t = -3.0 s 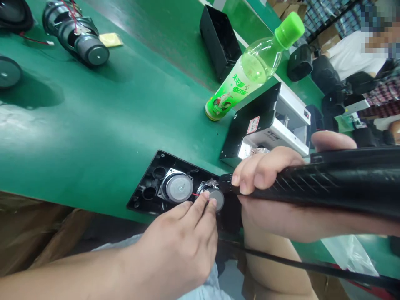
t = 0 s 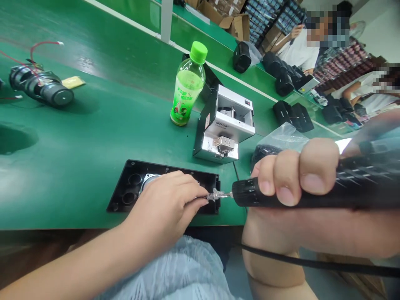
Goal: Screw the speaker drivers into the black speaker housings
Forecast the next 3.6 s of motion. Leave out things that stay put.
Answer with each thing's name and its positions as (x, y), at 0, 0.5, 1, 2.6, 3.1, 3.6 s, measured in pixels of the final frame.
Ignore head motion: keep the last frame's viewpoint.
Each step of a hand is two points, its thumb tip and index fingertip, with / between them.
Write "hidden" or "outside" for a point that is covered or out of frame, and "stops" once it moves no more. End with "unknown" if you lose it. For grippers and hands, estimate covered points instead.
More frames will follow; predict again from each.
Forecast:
black electric screwdriver: (325, 185) hidden hidden hidden (288, 190) (341, 146)
left hand: (204, 196)/(207, 199) (192, 205)/(195, 209) (185, 208)/(189, 202) (185, 210)/(185, 216) (188, 208)/(190, 216) (169, 189)/(173, 191)

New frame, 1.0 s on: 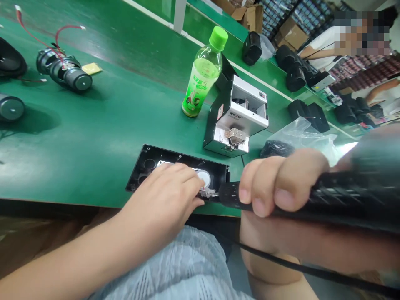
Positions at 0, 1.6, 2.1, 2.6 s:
black electric screwdriver: hidden hidden (312, 171) (366, 134)
left hand: (196, 194)/(200, 188) (197, 194)/(197, 200) (201, 192)/(202, 200) (184, 173)/(185, 176)

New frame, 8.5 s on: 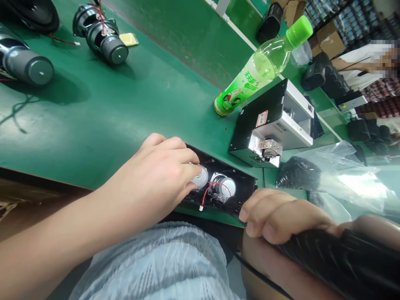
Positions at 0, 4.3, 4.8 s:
black electric screwdriver: (325, 250) (327, 249) (329, 257)
right hand: (356, 224)/(282, 251) (327, 216)/(288, 237) (338, 216)/(281, 251)

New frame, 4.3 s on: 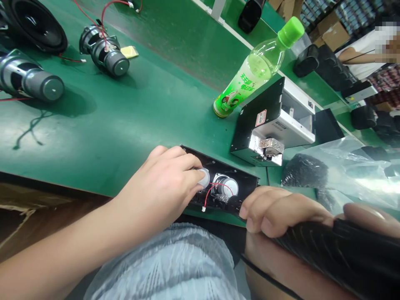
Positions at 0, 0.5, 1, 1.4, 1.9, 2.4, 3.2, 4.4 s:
black electric screwdriver: (325, 246) (324, 254) (323, 281) outside hidden outside outside (399, 137)
left hand: (202, 182)/(202, 181) (202, 180)/(201, 182) (203, 181)/(203, 182) (201, 183)/(203, 181) (203, 183)/(208, 176) (265, 205)/(267, 215) (260, 142)/(249, 141) (194, 182)/(201, 173)
right hand: (325, 214)/(286, 235) (331, 213)/(279, 248) unknown

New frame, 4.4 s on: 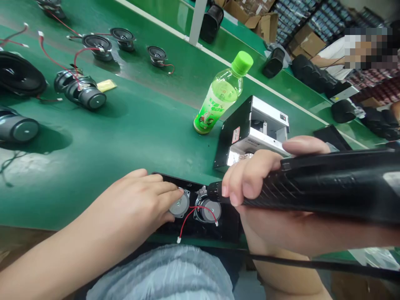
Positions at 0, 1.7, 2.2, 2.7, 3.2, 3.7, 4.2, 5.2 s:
black electric screwdriver: (316, 185) hidden (315, 210) hidden outside outside hidden outside
left hand: (174, 209)/(181, 198) (172, 207)/(178, 203) (172, 210)/(178, 202) (174, 204)/(178, 194) (174, 208)/(182, 191) (195, 205)/(203, 180) (241, 205)/(246, 211) (175, 34)/outside

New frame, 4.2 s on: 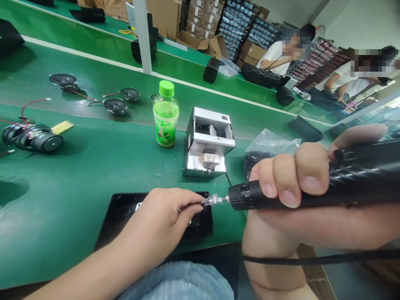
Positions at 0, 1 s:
black electric screwdriver: (325, 181) (294, 133)
left hand: (197, 202)/(206, 206) (112, 81)/(92, 59)

